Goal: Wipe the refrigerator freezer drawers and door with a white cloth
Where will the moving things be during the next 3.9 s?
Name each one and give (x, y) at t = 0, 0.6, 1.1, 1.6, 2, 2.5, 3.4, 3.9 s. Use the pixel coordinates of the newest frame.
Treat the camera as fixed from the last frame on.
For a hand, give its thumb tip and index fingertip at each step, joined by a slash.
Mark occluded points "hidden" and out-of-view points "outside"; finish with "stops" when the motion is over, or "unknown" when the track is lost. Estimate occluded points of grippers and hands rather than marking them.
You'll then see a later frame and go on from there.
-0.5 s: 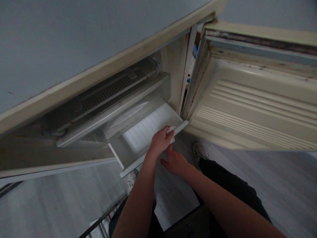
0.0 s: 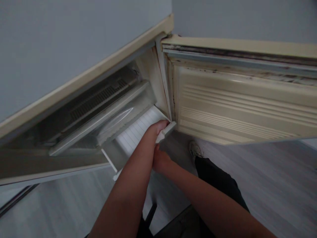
white cloth: hidden hidden (122, 152) (146, 155) (138, 153) (141, 142) (129, 147) (131, 152)
translucent freezer drawer: (135, 140) (140, 140) (144, 130) (126, 132) (109, 134) stops

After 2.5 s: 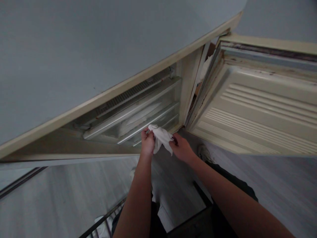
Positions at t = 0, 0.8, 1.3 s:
white cloth: (161, 138) (151, 141) (153, 146)
left hand: (154, 130)/(150, 129) (151, 140)/(144, 134) (143, 142)/(140, 137)
right hand: (171, 142)/(171, 142) (163, 139)/(161, 135) (160, 138)/(159, 141)

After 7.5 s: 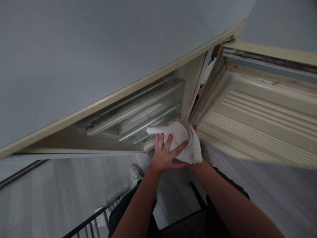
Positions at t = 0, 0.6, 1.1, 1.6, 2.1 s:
white cloth: (180, 140) (175, 143) (175, 142) (183, 147) (176, 173)
left hand: (188, 165)/(186, 144) (173, 141)/(176, 139) (170, 140)/(175, 137) (182, 173)/(181, 155) (174, 185)/(172, 163)
right hand: (194, 125)/(174, 126) (174, 130)/(167, 133) unknown

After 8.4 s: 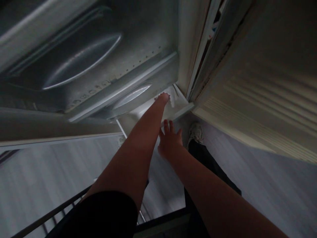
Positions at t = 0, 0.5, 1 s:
right hand: (161, 142)/(159, 127) (160, 140)/(159, 127) (156, 138)/(158, 125)

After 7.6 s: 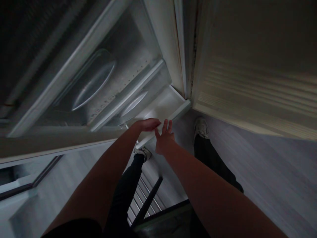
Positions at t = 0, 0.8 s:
white cloth: (142, 135) (159, 121)

